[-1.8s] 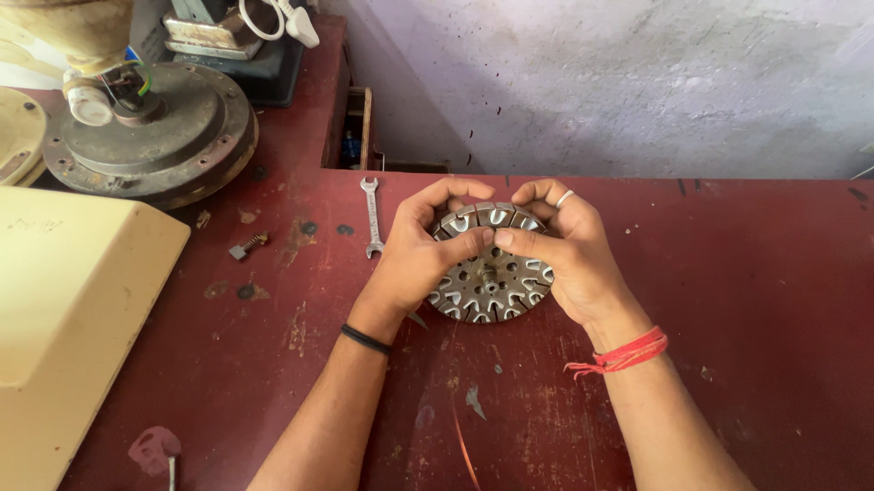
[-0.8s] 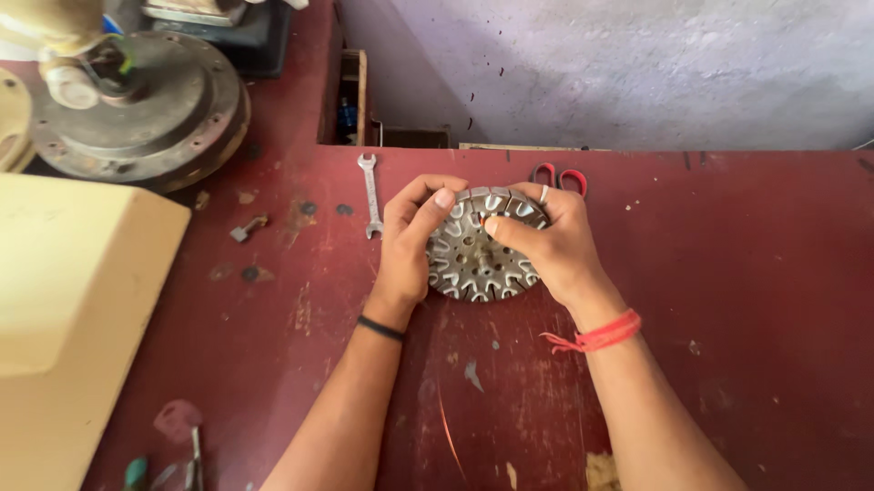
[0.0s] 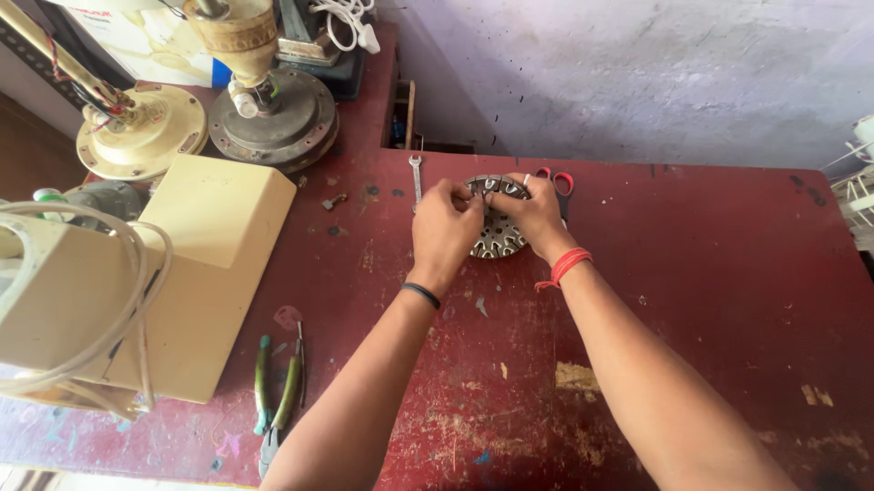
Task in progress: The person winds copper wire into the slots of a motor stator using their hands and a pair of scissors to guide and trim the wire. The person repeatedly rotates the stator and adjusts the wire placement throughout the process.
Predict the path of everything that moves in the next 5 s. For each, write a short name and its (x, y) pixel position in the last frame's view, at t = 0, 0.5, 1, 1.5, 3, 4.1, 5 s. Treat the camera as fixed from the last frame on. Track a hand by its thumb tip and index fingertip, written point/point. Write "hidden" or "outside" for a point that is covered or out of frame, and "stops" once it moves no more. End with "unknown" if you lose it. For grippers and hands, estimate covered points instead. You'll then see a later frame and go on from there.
round slotted metal motor stator: (493, 217) (482, 217) (478, 220) (477, 224) (478, 223) (479, 259) (473, 279)
left hand: (474, 199)/(464, 201) (459, 244)/(464, 243) (428, 357)/(444, 358) (405, 437)/(412, 427) (442, 310)/(462, 310) (454, 259)/(450, 273) (477, 323)/(479, 335)
right hand: (489, 196)/(486, 192) (485, 197)/(483, 190) (482, 201)/(480, 197) (483, 204)/(479, 200) (486, 202)/(481, 198) (487, 237)/(482, 232) (483, 266)/(481, 242)

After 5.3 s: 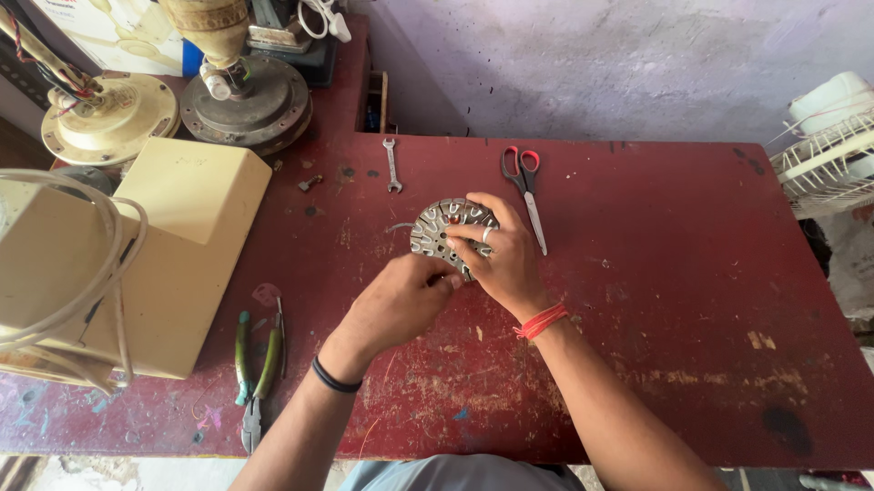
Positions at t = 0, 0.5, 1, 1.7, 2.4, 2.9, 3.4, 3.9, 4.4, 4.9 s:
round slotted metal motor stator: (452, 237) (459, 242) stops
thin copper wire: (381, 402) (405, 364) hidden hidden hidden hidden hidden hidden hidden hidden
left hand: (457, 278)/(456, 287) (434, 208)/(442, 225) (450, 200)/(458, 238) (448, 200)/(464, 238) (453, 202)/(466, 243) (452, 207)/(469, 245) (449, 212)/(468, 244) (445, 222)/(453, 258) (449, 215)/(460, 251) (454, 224)/(464, 265)
right hand: (451, 239)/(450, 226) (462, 231)/(469, 220) (477, 223)/(481, 201) (473, 221)/(468, 195) (472, 219)/(472, 189) (469, 221)/(463, 196) (477, 225)/(465, 207) (472, 229)/(467, 213) (470, 227)/(473, 199) (476, 224)/(467, 217)

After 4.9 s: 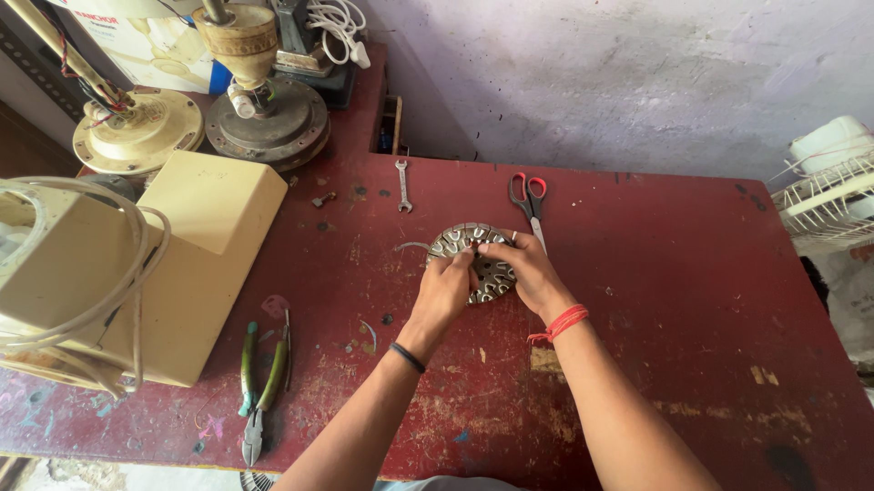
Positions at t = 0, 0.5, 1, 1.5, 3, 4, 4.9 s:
left hand: (463, 247)/(472, 287) (454, 282)/(471, 285) (439, 304)/(463, 306) (433, 334)/(457, 334) (456, 269)/(468, 269) (447, 330)/(429, 317) (470, 242)/(467, 227)

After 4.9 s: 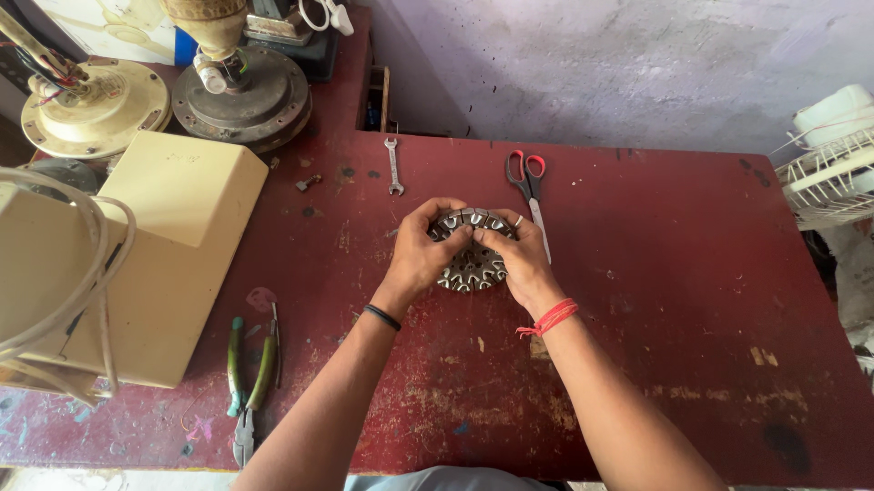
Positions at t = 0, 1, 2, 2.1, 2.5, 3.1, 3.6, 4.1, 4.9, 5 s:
thin copper wire: (471, 308) (469, 313) hidden hidden hidden (470, 338) hidden hidden (514, 425) (506, 411)
right hand: (480, 233)/(481, 220) (481, 235)/(479, 223) (489, 228)/(482, 220) (488, 227)/(481, 220) (502, 243)/(512, 219) (455, 313)/(454, 306) (430, 464)/(435, 476) (551, 378)/(483, 376) (512, 231)/(510, 222) (509, 221)/(507, 212)

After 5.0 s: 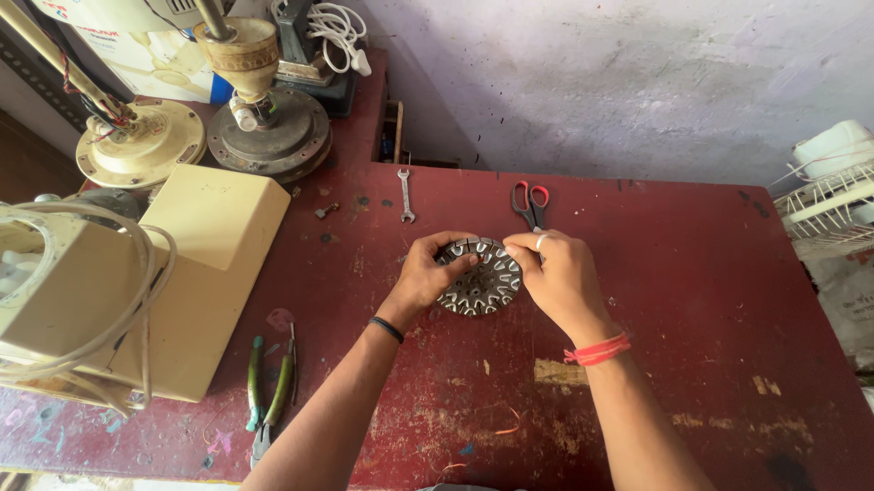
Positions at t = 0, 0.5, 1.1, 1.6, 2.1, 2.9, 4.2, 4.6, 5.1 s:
thin copper wire: (509, 427) (456, 453) hidden hidden (455, 456) (449, 469) hidden (500, 471) (465, 426)
right hand: (511, 246)/(509, 238) (486, 227)/(484, 221) (473, 234)/(476, 229) (498, 229)/(504, 227) (461, 311)/(461, 314) (478, 356)/(475, 362) outside (542, 266)/(565, 257) (536, 261)/(535, 269)

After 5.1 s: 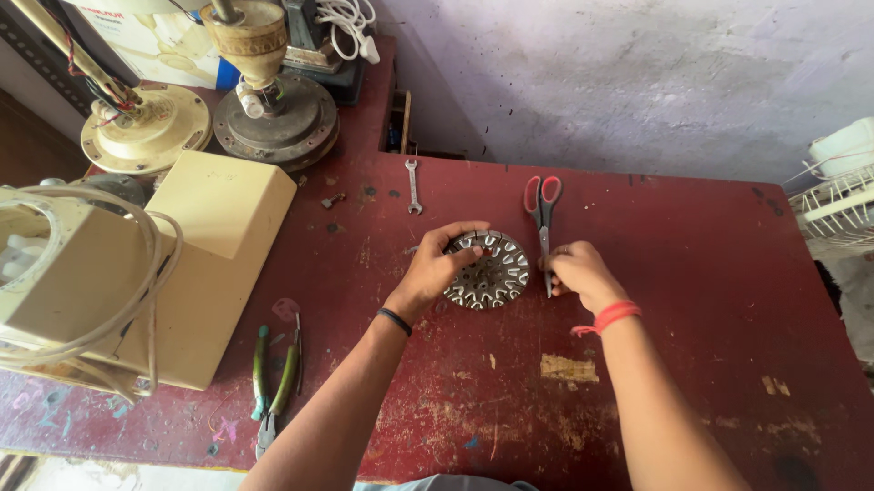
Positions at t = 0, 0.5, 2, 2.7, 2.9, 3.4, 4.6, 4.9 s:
round slotted metal motor stator: (486, 270) (486, 271) (485, 274) (484, 281) (480, 296) (483, 330) (483, 314) (484, 315)
red and black handled scissors: (544, 225) (551, 191) (583, 188) (555, 162) (548, 169) (532, 226) (513, 227) (530, 214)
thin copper wire: (470, 421) (439, 380) (440, 387) (427, 370) (427, 392) (441, 429) (439, 425) (439, 419)
left hand: (480, 249)/(488, 229) (483, 256)/(486, 233) (483, 259)/(482, 241) (476, 274)/(467, 263) (473, 301)/(462, 287) (470, 344)/(464, 318) (477, 362)/(500, 337) (476, 362)/(489, 330)
right hand: (544, 258)/(543, 266) (517, 236)/(516, 231) (538, 227)/(540, 226) (522, 233)/(521, 234) (524, 256)/(523, 256) (517, 300)/(512, 301) (502, 308)/(504, 309) (516, 312)/(516, 313)

